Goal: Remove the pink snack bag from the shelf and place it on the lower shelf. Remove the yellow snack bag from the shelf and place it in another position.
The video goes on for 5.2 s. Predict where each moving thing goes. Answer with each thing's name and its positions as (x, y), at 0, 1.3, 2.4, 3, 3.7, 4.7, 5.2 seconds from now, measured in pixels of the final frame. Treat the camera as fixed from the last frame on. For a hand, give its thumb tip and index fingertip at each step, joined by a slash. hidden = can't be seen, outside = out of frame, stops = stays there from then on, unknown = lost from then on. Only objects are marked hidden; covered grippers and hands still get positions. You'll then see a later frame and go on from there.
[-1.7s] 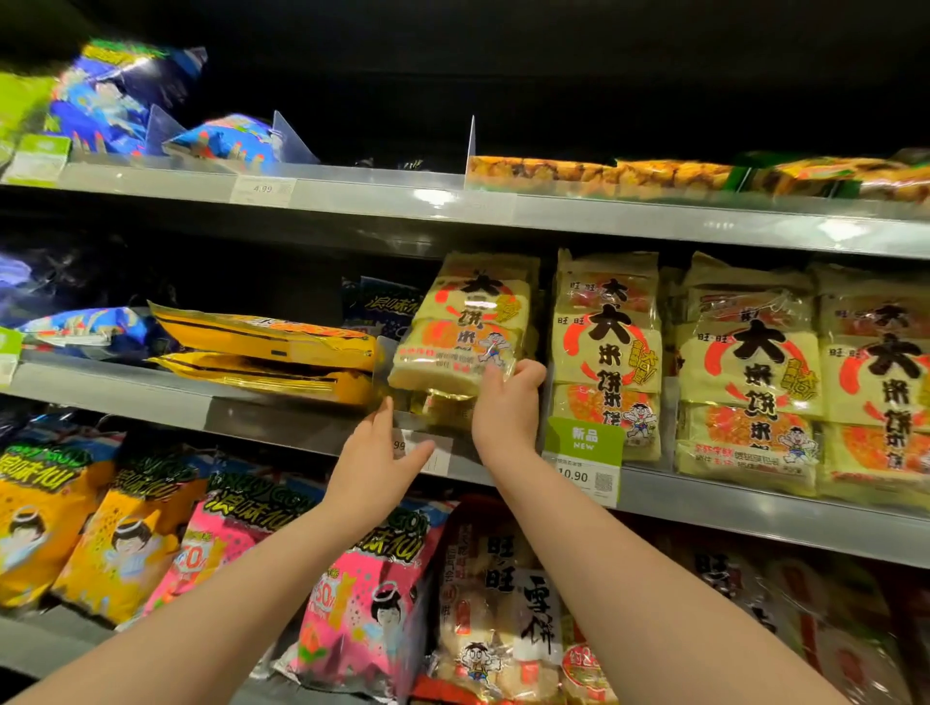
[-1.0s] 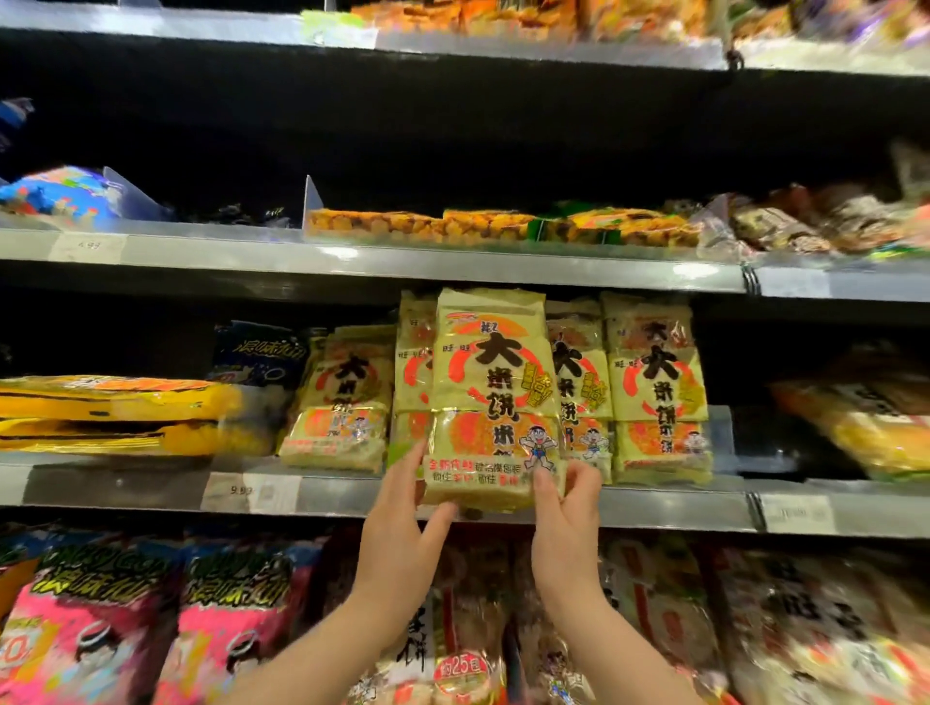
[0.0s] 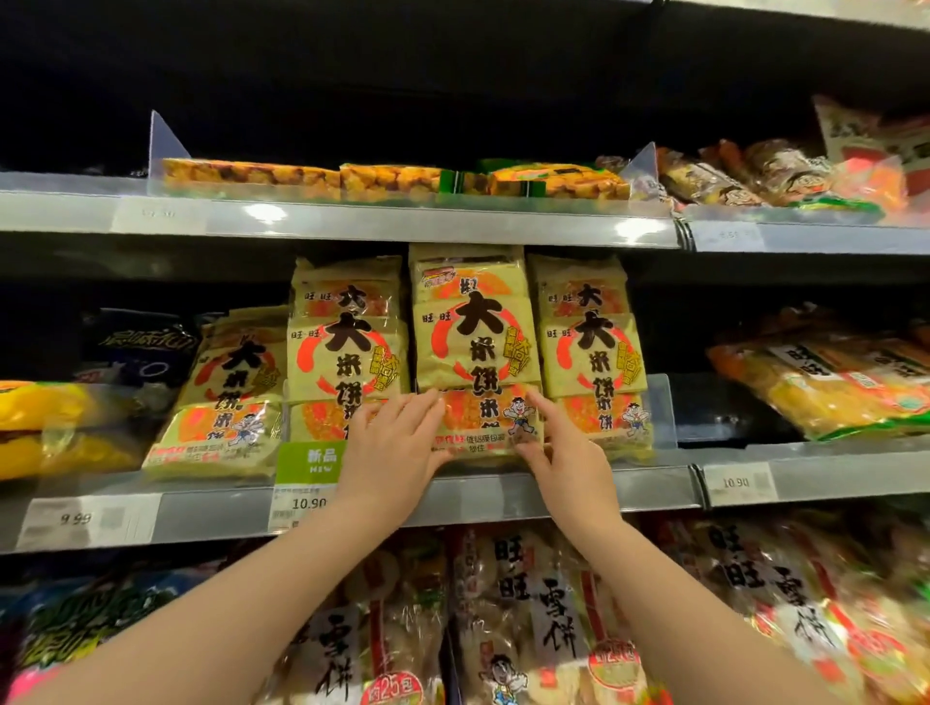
pale yellow rice cracker pack: (225, 395) (225, 395) (230, 382) (238, 370) (650, 396) (604, 352) (625, 348)
left hand: (440, 475)/(427, 415) (399, 429)/(388, 357) (227, 418)/(172, 398) (214, 435)/(188, 384) (666, 483)/(581, 394) (596, 436)/(619, 358) (621, 462)/(621, 383)
right hand: (519, 434)/(527, 381) (422, 427)/(426, 378) (263, 494)/(289, 440) (261, 479)/(354, 378) (654, 519)/(680, 415) (637, 430)/(627, 385) (616, 478)/(624, 408)

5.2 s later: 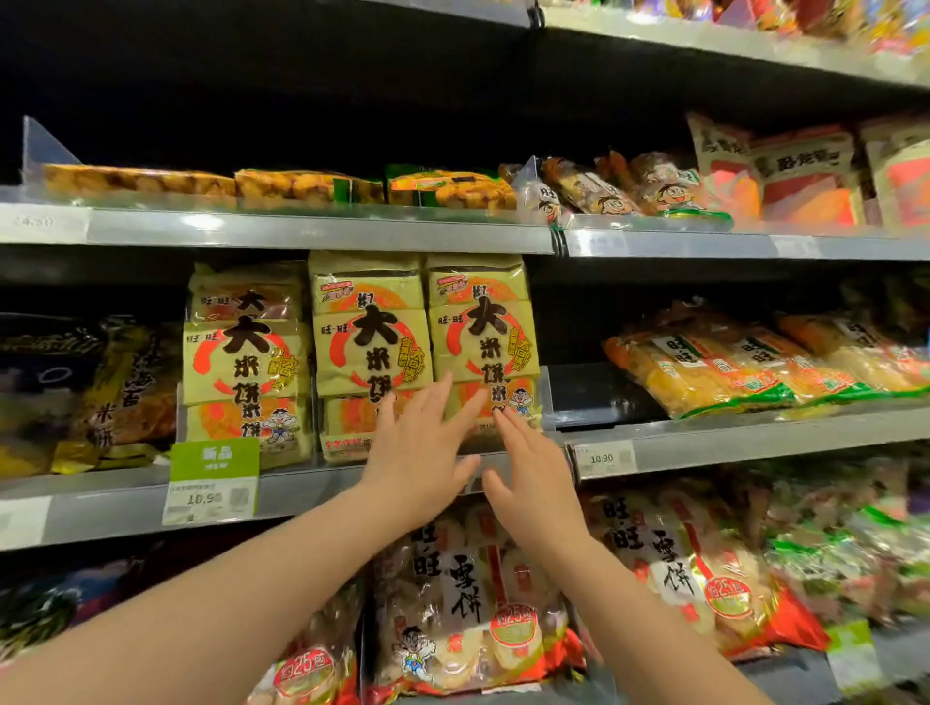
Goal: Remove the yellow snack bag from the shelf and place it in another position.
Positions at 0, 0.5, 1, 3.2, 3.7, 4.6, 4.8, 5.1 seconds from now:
pale yellow rice cracker pack: (484, 346) (465, 351) hidden hidden hidden hidden hidden hidden
yellow seaweed cracker bag: outside outside outside outside (30, 367) (111, 374) (122, 381) (128, 389)
left hand: (485, 445)/(487, 377) (113, 503)/(98, 428) outside outside outside (13, 419)/outside (55, 448)/(53, 379) (88, 446)/(92, 416)
right hand: (482, 459)/(494, 398) (253, 533)/(270, 487) (30, 458)/(62, 406) (61, 488)/(68, 490) (62, 501)/(66, 495) (49, 477)/(78, 498) stops

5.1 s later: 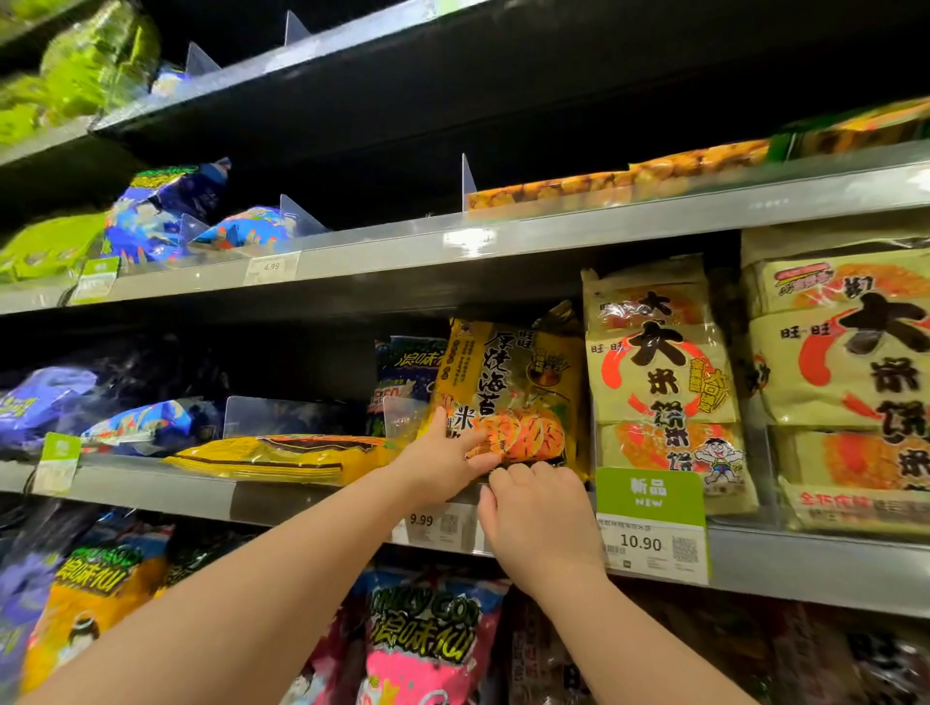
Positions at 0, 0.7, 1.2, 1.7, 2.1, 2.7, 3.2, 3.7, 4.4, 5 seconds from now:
yellow seaweed cracker bag: (283, 458) (283, 458) (306, 465) (309, 465) (311, 457) (305, 403) (275, 413) (252, 383) (405, 417) (440, 417)
left hand: (495, 456)/(485, 426) (466, 468)/(468, 414) (324, 457)/(297, 413) (294, 459)/(246, 442) (297, 440)/(250, 439) (285, 409)/(204, 333) (235, 358)/(200, 321) (180, 322)/(141, 293) (329, 424)/(297, 408) (362, 396)/(336, 385)
right hand: (486, 483)/(502, 505) (485, 485)/(504, 509) (487, 486)/(504, 513) (489, 485)/(507, 513) (487, 487)/(504, 513) (486, 488)/(503, 514) (487, 488)/(505, 514) (487, 487)/(506, 513) (512, 544)/(510, 533) (480, 489)/(483, 443)

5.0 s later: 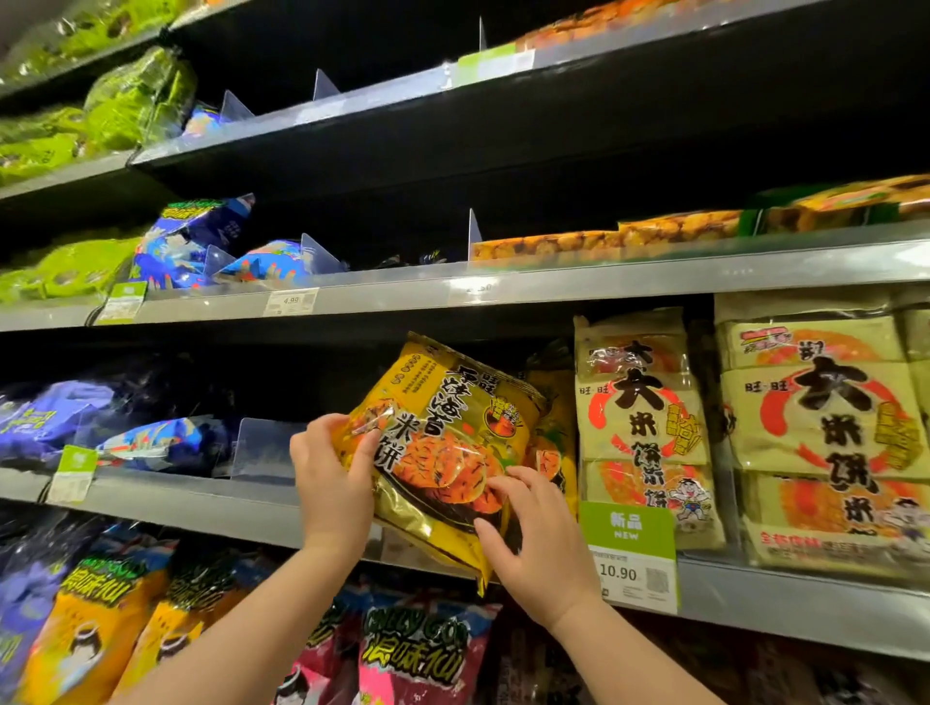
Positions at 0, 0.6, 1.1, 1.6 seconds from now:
yellow seaweed cracker bag: (443, 451) (491, 436) (486, 421) (499, 422)
left hand: (372, 427)/(349, 416) (431, 455)/(398, 435) (492, 510)/(467, 472) (489, 527)/(468, 493)
right hand: (477, 517)/(480, 474) (504, 547)/(493, 508) (489, 529)/(516, 510) (488, 529)/(506, 530)

